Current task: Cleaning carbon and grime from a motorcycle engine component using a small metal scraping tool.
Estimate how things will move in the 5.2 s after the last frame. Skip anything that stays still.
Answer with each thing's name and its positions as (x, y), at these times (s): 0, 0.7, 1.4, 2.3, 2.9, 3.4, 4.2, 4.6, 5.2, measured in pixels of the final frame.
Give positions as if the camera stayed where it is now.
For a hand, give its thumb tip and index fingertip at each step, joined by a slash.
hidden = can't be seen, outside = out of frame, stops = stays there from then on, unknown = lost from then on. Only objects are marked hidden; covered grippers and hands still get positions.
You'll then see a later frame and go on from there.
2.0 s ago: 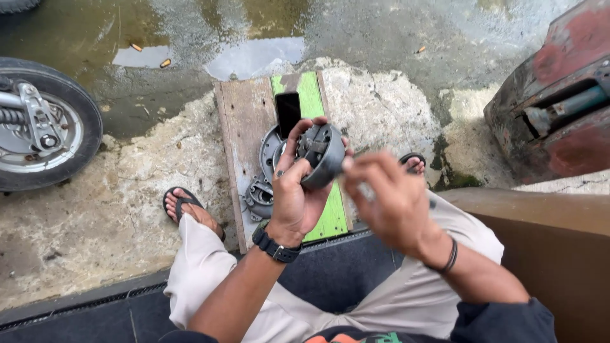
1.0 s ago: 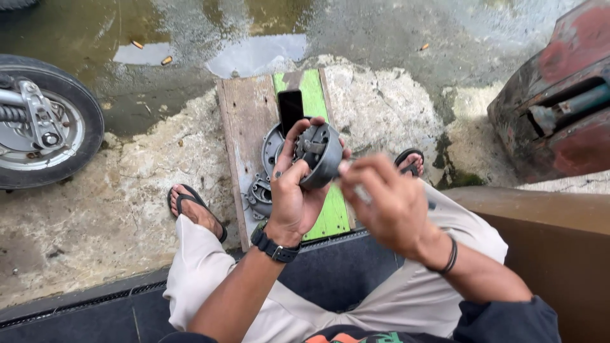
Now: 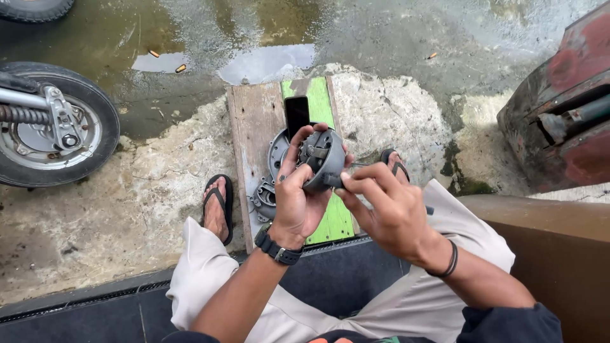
black-handled wire brush: (376, 194) (385, 173) (388, 178) (391, 181) (386, 195) (378, 200) (379, 192) (381, 200) (386, 185)
right hand: (343, 185)/(345, 185) (355, 170)/(358, 170) (358, 166)/(363, 165) (362, 165)/(369, 164) (349, 183)/(351, 181) (343, 191)/(346, 185) (354, 173)/(360, 171) (346, 190)/(352, 186) (361, 170)/(366, 167)

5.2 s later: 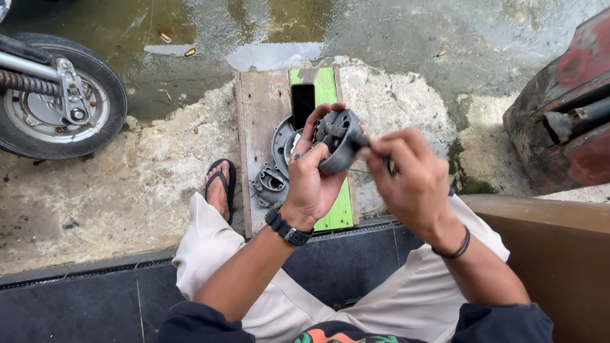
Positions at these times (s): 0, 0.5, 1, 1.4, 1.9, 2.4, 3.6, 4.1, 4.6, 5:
black-handled wire brush: (393, 165) (389, 167) (390, 170) (390, 181) (406, 152) (413, 137) (422, 118) (416, 126) (411, 135) (406, 145)
right hand: (368, 148)/(373, 146) (365, 148)/(369, 150) (360, 154)/(365, 154) (351, 168)/(354, 169) (356, 154)/(357, 159) (364, 139)/(367, 133) (395, 116)/(388, 110) (389, 121)/(382, 120) (383, 135)/(375, 136) (379, 137)/(373, 143)

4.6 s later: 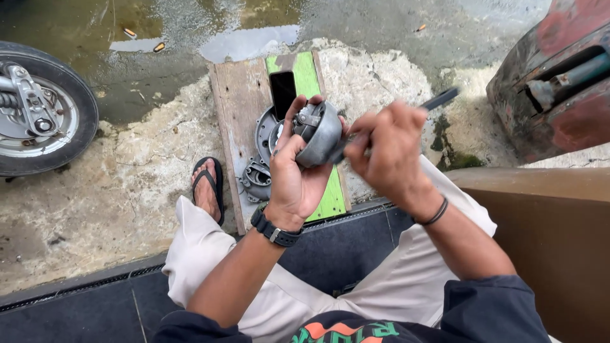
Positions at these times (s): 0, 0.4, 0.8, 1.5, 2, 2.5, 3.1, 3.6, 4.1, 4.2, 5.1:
gray metal gear selector housing: (318, 134) (318, 137) (317, 138) (316, 140) (320, 143) (324, 144) (321, 143) (326, 143) stops
black-handled wire brush: (391, 126) (387, 136) (390, 122) (384, 140) (390, 135) (400, 126) (393, 138) (402, 120) (411, 109) (403, 126) (398, 137)
left hand: (312, 145)/(302, 97) (310, 148)/(302, 100) (311, 150)/(304, 103) (309, 154)/(301, 104) (314, 158)/(307, 106) (318, 160)/(310, 107) (316, 159)/(307, 107) (320, 162)/(312, 107) (322, 163)/(316, 107) stops
right hand: (363, 128)/(354, 130) (358, 131)/(353, 137) (363, 124)/(355, 129) (350, 142)/(344, 150) (354, 137)/(347, 146) (366, 126)/(358, 129) (351, 142)/(346, 148) (368, 119)/(360, 124) (376, 108)/(369, 114) (367, 130)/(358, 137) (362, 144)/(352, 153)

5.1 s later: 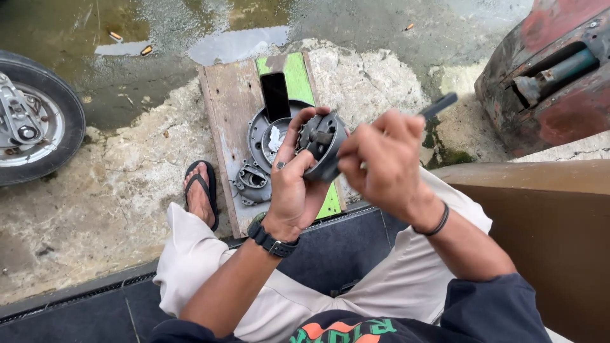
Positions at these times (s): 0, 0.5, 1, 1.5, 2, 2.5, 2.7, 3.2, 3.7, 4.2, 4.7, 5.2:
gray metal gear selector housing: (322, 145) (326, 147) (325, 147) (322, 147) (319, 146) (323, 152) (330, 156) (335, 163) (334, 164) (332, 161) (324, 152) (303, 145)
black-handled wire brush: (389, 136) (396, 136) (408, 124) (405, 124) (403, 116) (401, 109) (396, 113) (410, 117) (421, 111) (410, 110) (409, 111) (359, 163)
left hand: (317, 165)/(310, 109) (323, 168)/(318, 113) (319, 166)/(314, 112) (316, 167)/(310, 111) (312, 164)/(304, 110) (315, 148)/(322, 111) (321, 154)/(331, 122) (326, 146)/(344, 128) (324, 146)/(344, 129) (323, 143)/(340, 127) (313, 146)/(332, 119) (280, 149)/(301, 104)
right hand: (354, 144)/(344, 153) (359, 141)/(347, 153) (370, 126)/(358, 133) (365, 125)/(353, 132) (365, 115)/(353, 119) (374, 107)/(367, 107) (366, 121)/(355, 122) (365, 139)/(363, 136) (369, 130)/(370, 137) (358, 135)/(360, 135) (381, 99)/(381, 93) (324, 172)/(309, 131)

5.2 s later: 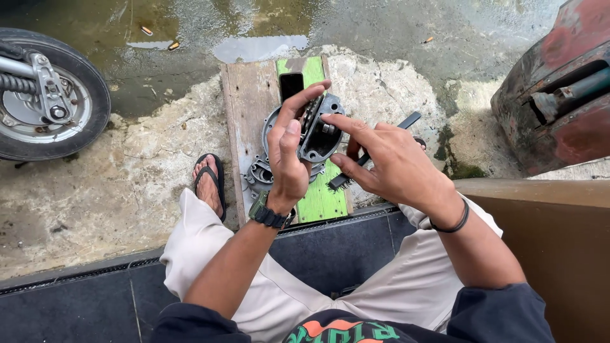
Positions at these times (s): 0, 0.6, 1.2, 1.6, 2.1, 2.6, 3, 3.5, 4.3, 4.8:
gray metal gear selector housing: (320, 130) (316, 130) (316, 131) (339, 137) (350, 146) (349, 144) (353, 145) (360, 147) (359, 148) (350, 142)
black-handled wire brush: (374, 152) (363, 153) (362, 129) (406, 123) (437, 109) (435, 114) (429, 122) (443, 123) (443, 118) (421, 128)
left hand: (299, 129)/(322, 89) (298, 137)/(304, 86) (299, 142)/(306, 85) (310, 130)/(351, 97) (329, 153)/(359, 112) (342, 140)/(357, 115) (343, 136)/(360, 117) (344, 140)/(365, 123) (350, 153)/(362, 125) (338, 150)/(353, 118)
right hand: (338, 159)/(327, 117) (320, 166)/(317, 149) (382, 113)/(345, 102) (366, 115)/(371, 113) (403, 96)/(403, 85) (393, 103)/(391, 96) (388, 115)/(386, 112) (402, 115)/(397, 113) (403, 108)/(401, 103) (378, 120)/(383, 115)

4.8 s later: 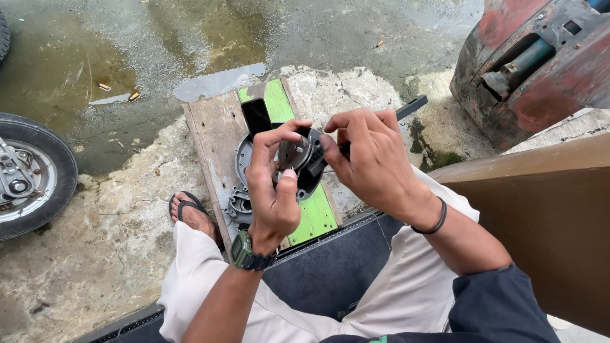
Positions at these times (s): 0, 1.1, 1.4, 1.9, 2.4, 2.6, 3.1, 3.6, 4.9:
gray metal gear selector housing: (302, 160) (294, 158) (295, 153) (305, 149) (291, 150) (294, 149) stops
black-handled wire brush: (367, 133) (324, 162) (326, 160) (342, 150) (328, 146) (334, 144) (340, 128) (341, 145) (357, 156)
left hand: (293, 170)/(300, 137) (302, 216)/(281, 134) (268, 165)/(266, 114) (279, 163)/(274, 115) (261, 148)/(284, 130) (262, 145)/(284, 133) (263, 140)/(282, 119) (268, 138)/(281, 118) (281, 141)/(286, 122)
right hand: (325, 133)/(329, 127) (287, 188)/(291, 136) (296, 176)/(301, 133) (317, 150)/(311, 123) (304, 149)/(295, 119) (306, 147)/(299, 111) (323, 137)/(316, 93) (321, 141)/(323, 125) (315, 151)/(312, 149)

